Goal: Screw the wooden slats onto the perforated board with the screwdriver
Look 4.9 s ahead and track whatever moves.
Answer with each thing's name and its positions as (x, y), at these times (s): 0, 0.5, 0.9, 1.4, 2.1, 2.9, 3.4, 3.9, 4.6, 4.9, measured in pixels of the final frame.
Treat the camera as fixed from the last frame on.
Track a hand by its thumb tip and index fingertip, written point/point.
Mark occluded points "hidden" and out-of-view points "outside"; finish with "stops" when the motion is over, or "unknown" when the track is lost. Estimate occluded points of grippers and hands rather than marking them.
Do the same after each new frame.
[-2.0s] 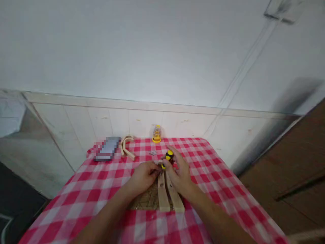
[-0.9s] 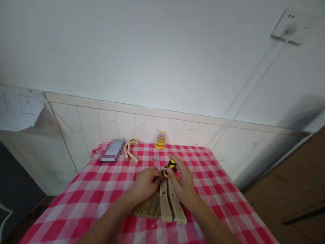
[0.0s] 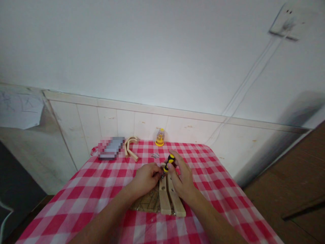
yellow and black screwdriver: (169, 164) (169, 164) (170, 169) (169, 171) (169, 170) (168, 163) (169, 163) (169, 163) (171, 169) (169, 171)
right hand: (170, 164)/(169, 150) (170, 163)/(169, 151) (171, 166)/(173, 154) (170, 169)/(170, 156) (170, 167)/(171, 155) (169, 162)/(167, 149) (168, 161)/(169, 149) (168, 161)/(170, 150) (170, 166)/(173, 157) (168, 168)/(169, 157)

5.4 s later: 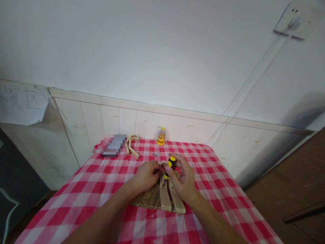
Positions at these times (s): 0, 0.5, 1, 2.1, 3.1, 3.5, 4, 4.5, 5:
yellow and black screwdriver: (170, 168) (171, 167) (171, 160) (169, 161) (171, 167) (169, 170) (169, 169) (169, 169) (172, 160)
right hand: (168, 166)/(169, 154) (170, 163)/(172, 153) (171, 158)/(174, 148) (167, 159)/(170, 148) (170, 165)/(171, 153) (169, 168)/(169, 156) (168, 168)/(167, 155) (169, 167)/(167, 154) (173, 158)/(177, 147)

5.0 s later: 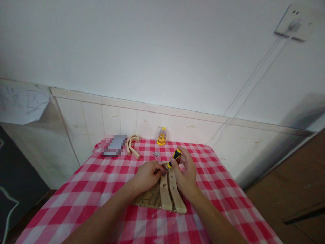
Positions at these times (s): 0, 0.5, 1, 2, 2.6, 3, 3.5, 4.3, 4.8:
yellow and black screwdriver: (173, 160) (171, 161) (170, 161) (174, 165) (172, 169) (171, 169) (170, 168) (173, 160) (171, 160)
right hand: (173, 158)/(177, 147) (172, 159)/(172, 147) (169, 159)/(171, 147) (172, 162)/(175, 151) (170, 166)/(170, 154) (166, 167)/(170, 156) (166, 165)/(171, 155) (171, 158)/(176, 146) (171, 158)/(174, 148)

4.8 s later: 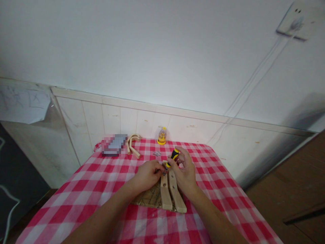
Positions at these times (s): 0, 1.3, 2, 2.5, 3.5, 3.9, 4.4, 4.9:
yellow and black screwdriver: (172, 160) (170, 160) (171, 160) (172, 161) (171, 168) (171, 168) (172, 167) (173, 160)
right hand: (171, 158)/(174, 147) (169, 159)/(171, 148) (168, 158)/(172, 148) (171, 159)/(174, 149) (171, 166)/(171, 154) (169, 165)/(171, 153) (170, 163)/(172, 154) (173, 157)/(177, 148)

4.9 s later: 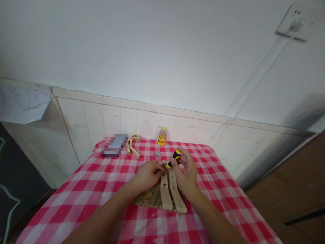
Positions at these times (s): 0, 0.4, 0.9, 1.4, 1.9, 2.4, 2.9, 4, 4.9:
yellow and black screwdriver: (173, 160) (172, 160) (171, 160) (171, 160) (175, 162) (172, 165) (170, 167) (172, 163) (171, 160)
right hand: (173, 157)/(177, 149) (173, 158)/(174, 146) (171, 157)/(172, 147) (170, 158)/(173, 148) (174, 158)/(176, 149) (172, 163)/(173, 152) (171, 166)/(170, 154) (173, 160)/(174, 150) (172, 158)/(171, 147)

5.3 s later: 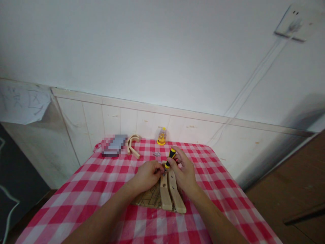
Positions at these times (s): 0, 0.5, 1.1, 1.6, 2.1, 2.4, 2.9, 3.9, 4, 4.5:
yellow and black screwdriver: (170, 159) (170, 159) (171, 160) (173, 165) (171, 168) (170, 169) (171, 168) (172, 160) stops
right hand: (170, 158)/(171, 147) (169, 158)/(170, 148) (168, 159)/(173, 149) (171, 162)/(174, 153) (171, 165)/(172, 155) (169, 165)/(172, 158) (168, 163)/(174, 157) (172, 157)/(173, 146) (173, 157)/(173, 145) (169, 158)/(173, 149)

